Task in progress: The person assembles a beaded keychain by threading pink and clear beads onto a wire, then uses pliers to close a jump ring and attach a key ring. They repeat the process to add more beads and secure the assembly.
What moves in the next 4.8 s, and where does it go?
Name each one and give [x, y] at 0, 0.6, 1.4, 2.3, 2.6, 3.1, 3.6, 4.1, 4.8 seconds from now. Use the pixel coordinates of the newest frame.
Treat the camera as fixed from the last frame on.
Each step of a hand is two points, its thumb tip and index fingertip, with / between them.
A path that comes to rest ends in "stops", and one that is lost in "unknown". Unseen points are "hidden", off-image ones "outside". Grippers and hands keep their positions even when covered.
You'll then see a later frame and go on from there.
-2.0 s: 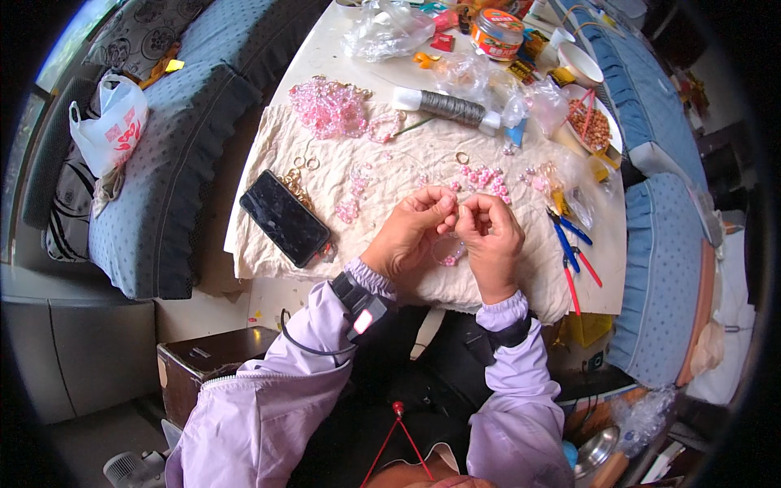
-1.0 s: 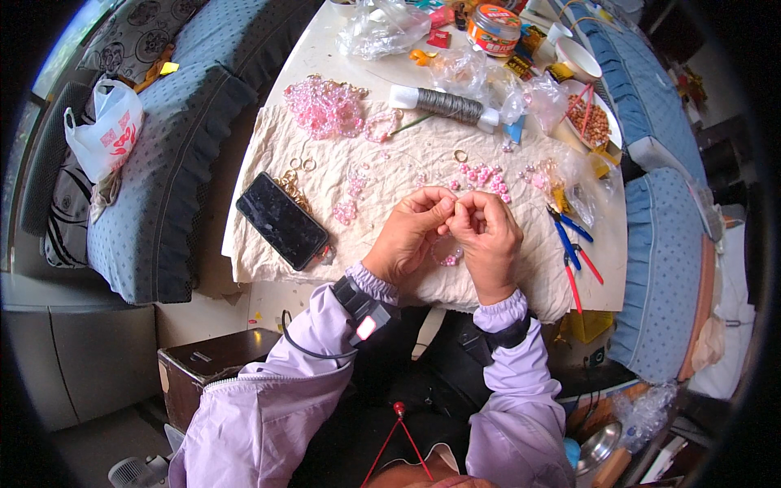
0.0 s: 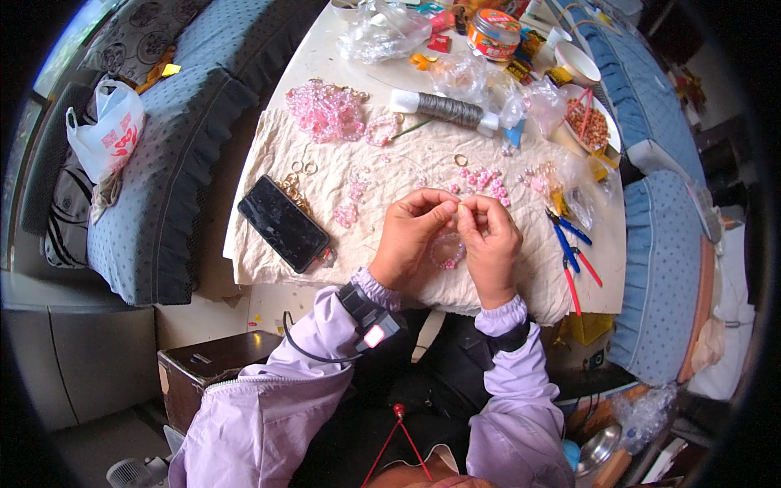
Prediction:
pink beaded loop with gold ring: [448, 250] [446, 248] [444, 248] [451, 255] [440, 258] [429, 261] [427, 260] [437, 255] [429, 273]
left hand: [449, 204]/[453, 199] [455, 206]/[460, 207] [454, 205]/[454, 205] [460, 232]/[466, 231] [455, 234]/[459, 241] [445, 237]/[451, 243] [443, 233]/[454, 240] [451, 238]/[448, 242] [447, 240]/[454, 251]
right hand: [458, 208]/[464, 204] [465, 207]/[473, 204] [465, 214]/[460, 211] [480, 208]/[477, 204] [477, 215]/[475, 211] [466, 221]/[464, 217] [463, 227]/[465, 221] [462, 245]/[463, 232] [464, 241]/[467, 239]

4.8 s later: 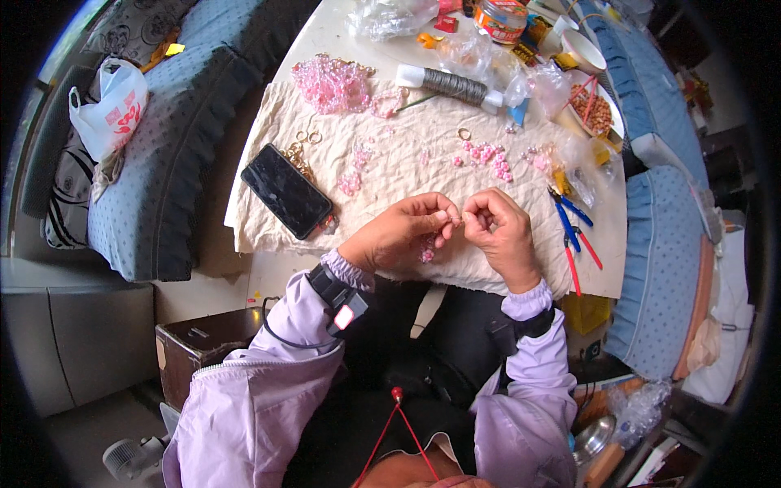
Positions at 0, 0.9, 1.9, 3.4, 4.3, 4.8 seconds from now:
left hand: [449, 212]/[456, 222] [453, 213]/[455, 226] [448, 219]/[456, 225] [451, 216]/[459, 222] [452, 213]/[459, 209] [453, 219]/[460, 207]

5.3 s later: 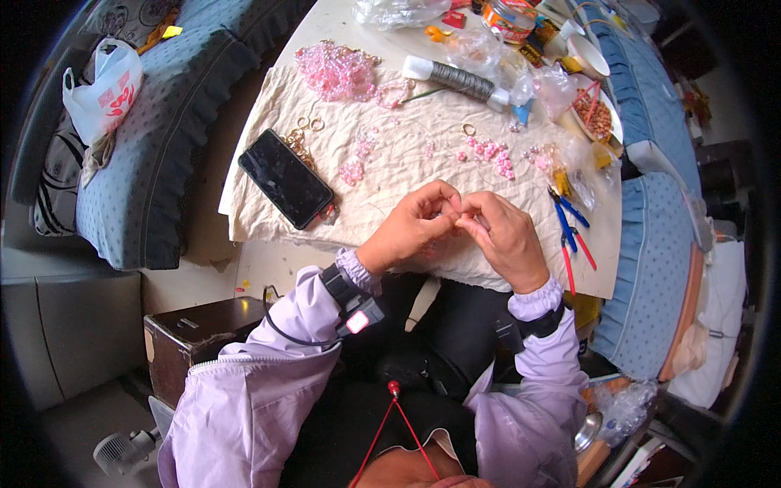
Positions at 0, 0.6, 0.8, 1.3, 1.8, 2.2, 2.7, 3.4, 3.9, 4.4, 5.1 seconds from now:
pink beaded loop with gold ring: [433, 242] [439, 226] [434, 236] [440, 239] [435, 233] [436, 230] [432, 229] [440, 227] [429, 226] stops
left hand: [454, 218]/[458, 205] [452, 211]/[455, 193] [449, 212]/[459, 191] [450, 219]/[460, 195] [451, 212]/[449, 189] [450, 210]/[445, 182] [447, 206]/[440, 180] [448, 204]/[448, 196] [437, 194]/[440, 192] [440, 198]/[440, 193] [442, 198]/[443, 195]
right hand: [462, 224]/[466, 205] [460, 216]/[468, 210] [460, 213]/[470, 210] [463, 219]/[469, 212] [465, 216]/[472, 209] [467, 214]/[472, 210] [467, 213]/[469, 197] [460, 215]/[471, 208] [454, 207]/[461, 200] stops

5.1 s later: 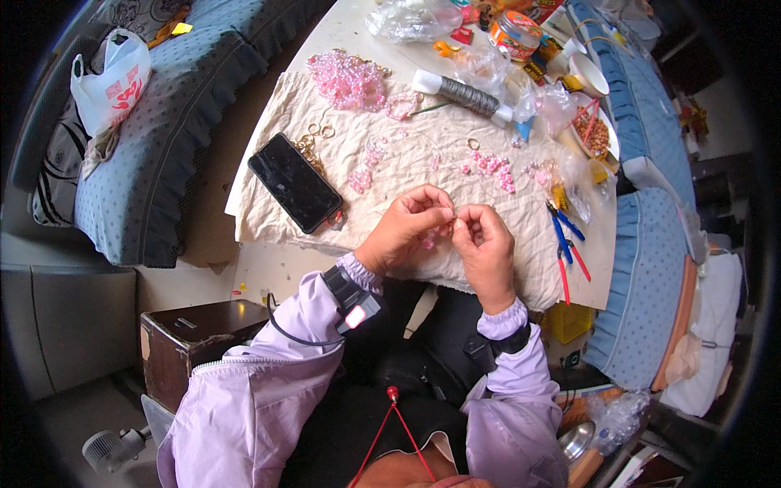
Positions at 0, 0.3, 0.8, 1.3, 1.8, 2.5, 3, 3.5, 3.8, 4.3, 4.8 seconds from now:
pink beaded loop with gold ring: [431, 238] [431, 239] [431, 248] [438, 237] [443, 237] [446, 234] [452, 237] [441, 229] [439, 226] [447, 219] [448, 225]
red-handled pliers: [567, 260] [567, 260] [567, 260] [567, 260] [567, 260] [567, 260] [567, 260] [567, 260] [566, 259] [593, 277] [499, 269]
left hand: [447, 209]/[447, 206] [450, 216]/[449, 215] [455, 230]/[455, 227] [448, 212]/[453, 207] [448, 222]/[451, 206] [445, 211]/[450, 198] [451, 207]/[462, 216] [436, 199]/[446, 208] [432, 196]/[443, 199] [439, 190]/[447, 193] [441, 193]/[452, 201]
right hand: [455, 222]/[458, 219] [457, 217]/[462, 204] [458, 222]/[463, 220] [451, 205]/[455, 197] [462, 246]/[457, 233] [461, 190]/[456, 195] [453, 183]/[457, 183] [567, 247]/[578, 239] [553, 270]/[579, 244] [591, 289]/[607, 265] [519, 275]/[494, 259]

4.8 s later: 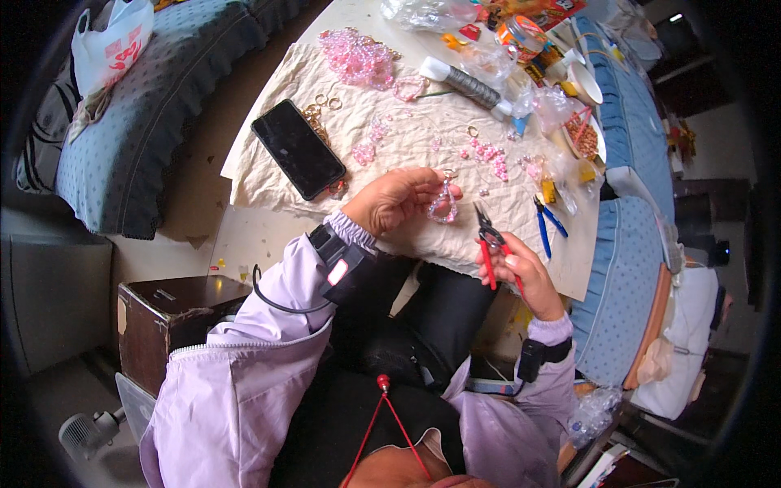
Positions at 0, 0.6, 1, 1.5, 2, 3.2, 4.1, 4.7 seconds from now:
pink beaded loop with gold ring: [443, 205] [441, 208] [443, 210] [442, 209] [449, 215] [455, 216] stops
red-handled pliers: [494, 248] [471, 237] [469, 237] [476, 238] [482, 240] [489, 245] stops
left hand: [439, 173]/[448, 183] [439, 178]/[449, 183] [440, 182]/[452, 187] [440, 177]/[447, 179] [437, 192]/[438, 183] [445, 212]/[445, 213] [446, 215]/[451, 213] [443, 226]/[444, 220]
right hand: [509, 256]/[484, 242] [490, 246]/[464, 244] [489, 240]/[462, 241] [487, 245]/[468, 242] [492, 253]/[479, 242] [497, 272]/[501, 239] stops

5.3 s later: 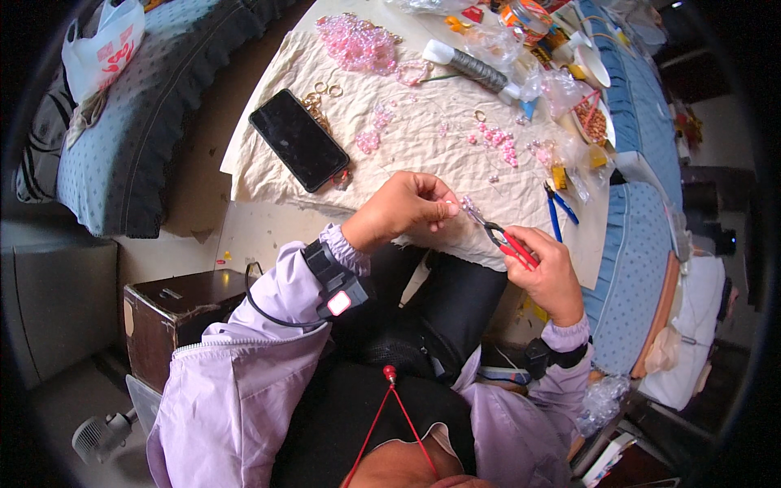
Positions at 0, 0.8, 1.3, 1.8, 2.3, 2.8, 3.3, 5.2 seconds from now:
pink beaded loop with gold ring: [470, 210] [468, 224] [470, 203] [465, 209] [476, 219] [460, 198] [459, 193] [443, 210]
red-handled pliers: [504, 239] [494, 241] [496, 238] [498, 241] [497, 244] [498, 248] [551, 224] [551, 224]
left hand: [456, 209]/[452, 208] [446, 200]/[459, 198] [445, 193]/[464, 183] [438, 197]/[460, 185] [434, 200]/[457, 190] [433, 178]/[440, 179] [439, 178]/[446, 175] [444, 187]/[460, 186]
right hand: [509, 260]/[510, 231] [503, 262]/[497, 241] [507, 261]/[494, 243] [510, 267]/[494, 250] [510, 266]/[491, 256] [503, 265]/[497, 242] [492, 207]/[504, 181] [521, 247]/[549, 213]

